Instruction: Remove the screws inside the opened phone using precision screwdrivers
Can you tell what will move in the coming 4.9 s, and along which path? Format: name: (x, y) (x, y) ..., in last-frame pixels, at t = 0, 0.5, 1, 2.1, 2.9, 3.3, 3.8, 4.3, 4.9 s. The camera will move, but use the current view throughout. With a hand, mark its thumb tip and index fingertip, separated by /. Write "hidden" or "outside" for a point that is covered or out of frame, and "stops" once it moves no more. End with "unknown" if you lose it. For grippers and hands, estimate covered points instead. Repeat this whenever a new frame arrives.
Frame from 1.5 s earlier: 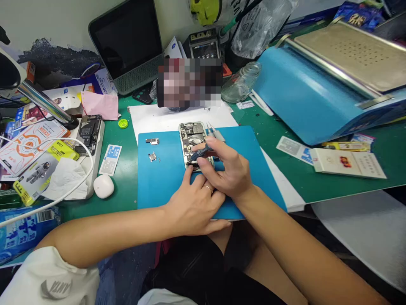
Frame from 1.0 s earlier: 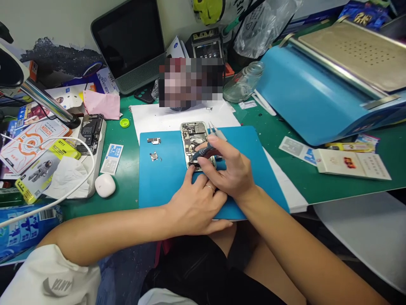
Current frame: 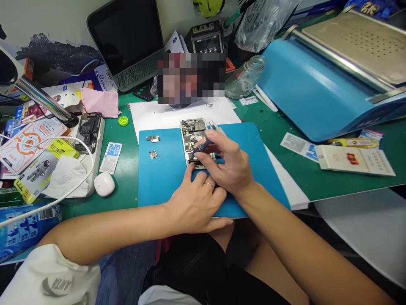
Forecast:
left hand: (233, 222)/(214, 195) (231, 222)/(212, 194) (232, 221)/(217, 188) (232, 222)/(217, 190) (232, 220)/(216, 191) (233, 221)/(216, 192) (231, 221)/(218, 187) (232, 221)/(221, 187) (232, 222)/(218, 189)
right hand: (197, 156)/(209, 134) (195, 155)/(198, 131) (193, 157)/(201, 139) (196, 155)/(203, 137) (197, 154)/(207, 134) (197, 154)/(207, 134) (197, 155)/(201, 138) stops

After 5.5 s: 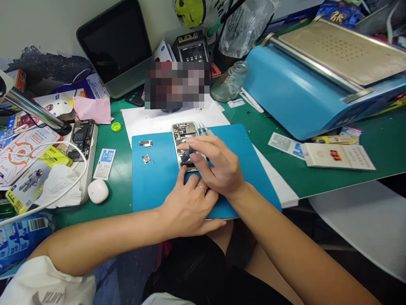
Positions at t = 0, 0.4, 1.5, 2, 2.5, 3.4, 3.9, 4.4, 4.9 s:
dark grey precision screwdriver: (187, 155) (187, 155) (214, 188) (197, 294) (242, 146) (223, 135) stops
right hand: (193, 157)/(187, 143) (190, 157)/(186, 143) (197, 181)/(191, 173) (176, 292)/(158, 275) (229, 157)/(239, 143) (225, 136)/(219, 137) (221, 137)/(216, 138) stops

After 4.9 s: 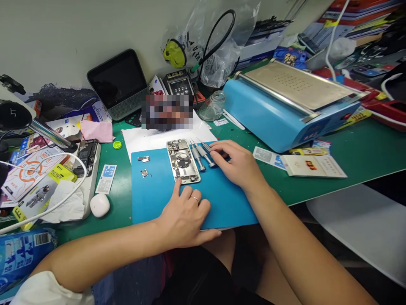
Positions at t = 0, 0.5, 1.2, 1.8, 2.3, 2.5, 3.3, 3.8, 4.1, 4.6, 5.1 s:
right hand: (212, 152)/(209, 153) (211, 153)/(209, 154) (211, 156)/(208, 160) (211, 155)/(208, 159) (212, 154)/(209, 158) (213, 154)/(209, 156) (210, 160)/(207, 161) (208, 166)/(210, 166) stops

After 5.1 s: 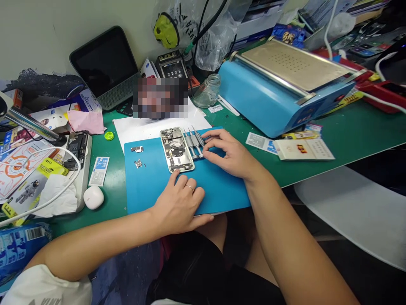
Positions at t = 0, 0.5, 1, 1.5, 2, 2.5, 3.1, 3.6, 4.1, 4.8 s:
silver precision screwdriver with blue bands: (195, 141) (195, 141) (194, 141) (216, 141) (212, 142) (245, 124) (231, 132) (225, 135) (237, 132) (199, 147)
left hand: (215, 220)/(196, 198) (215, 219)/(196, 198) (215, 219)/(196, 198) (215, 218)/(196, 198) (216, 218)/(195, 198) (215, 220)/(196, 199) (214, 220)/(195, 199) (214, 218)/(195, 198) (213, 219)/(194, 198) (206, 221)/(194, 201)
right hand: (204, 153)/(204, 155) (200, 158)/(201, 155) (201, 154)/(196, 152) (223, 137)/(213, 136) (225, 136)/(208, 135) (253, 120)/(263, 112) (224, 130)/(234, 115) (215, 137)/(232, 112) (222, 133)/(245, 113) (190, 153)/(202, 131)

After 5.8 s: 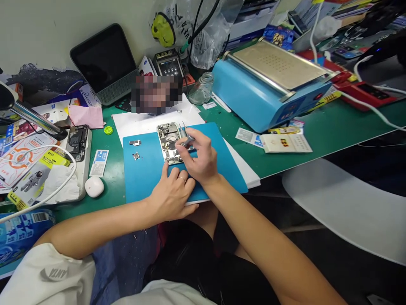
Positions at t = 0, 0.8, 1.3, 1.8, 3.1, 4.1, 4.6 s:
silver precision screwdriver with blue bands: (185, 143) (188, 142) (188, 141) (189, 140) (177, 148) stops
right hand: (179, 148)/(186, 131) (180, 146)/(187, 129) (181, 146)/(189, 128) (183, 146)/(187, 128) (171, 155)/(173, 139) (170, 153)/(169, 137) (171, 153)/(168, 140)

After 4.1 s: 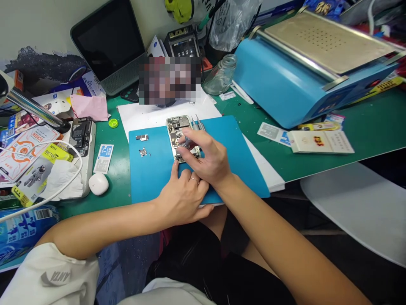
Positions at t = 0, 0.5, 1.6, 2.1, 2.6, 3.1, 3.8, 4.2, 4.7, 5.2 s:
silver precision screwdriver with blue bands: (187, 143) (187, 143) (188, 144) (192, 143) (192, 141) (192, 140) (194, 139) (195, 137) (201, 133) (208, 128)
left hand: (213, 205)/(202, 180) (212, 205)/(203, 177) (213, 206)/(204, 178) (213, 206)/(203, 181) (214, 206)/(202, 181) (213, 205)/(203, 181) (215, 206)/(199, 186) (218, 205)/(203, 181) (218, 204)/(198, 186) (217, 202)/(198, 188)
right hand: (181, 149)/(183, 131) (182, 149)/(181, 135) (186, 150)/(186, 133) (184, 150)/(191, 130) (189, 147)/(194, 124) (187, 150)/(193, 124) (186, 148)/(196, 122) (187, 146)/(198, 120) (192, 141)/(205, 115) (195, 137)/(210, 111)

